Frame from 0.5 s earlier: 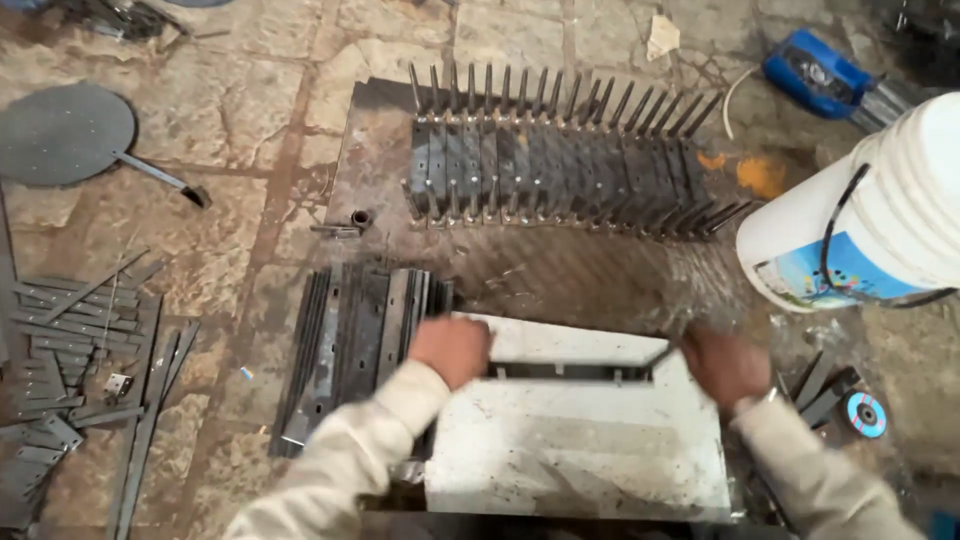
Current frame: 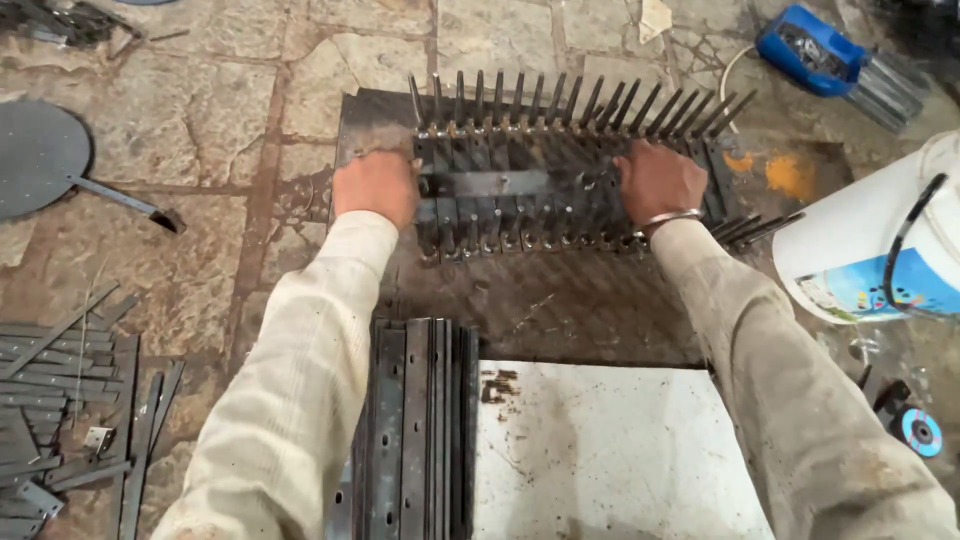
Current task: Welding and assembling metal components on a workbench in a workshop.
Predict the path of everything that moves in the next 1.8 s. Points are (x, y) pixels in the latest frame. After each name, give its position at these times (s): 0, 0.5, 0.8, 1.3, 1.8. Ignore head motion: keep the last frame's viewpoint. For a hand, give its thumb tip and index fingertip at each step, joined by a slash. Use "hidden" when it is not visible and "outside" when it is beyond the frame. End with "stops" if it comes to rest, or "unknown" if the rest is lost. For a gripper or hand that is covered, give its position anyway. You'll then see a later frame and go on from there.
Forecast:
flat metal bracket with end rods: (518, 183) (518, 196) (530, 200) stops
left hand: (413, 166)/(399, 177) (437, 198)/(418, 203) (437, 201)/(413, 211) (388, 444)/(370, 424) outside
right hand: (617, 157)/(637, 160) (599, 179)/(613, 184) (617, 212)/(632, 200) outside/(860, 527) outside

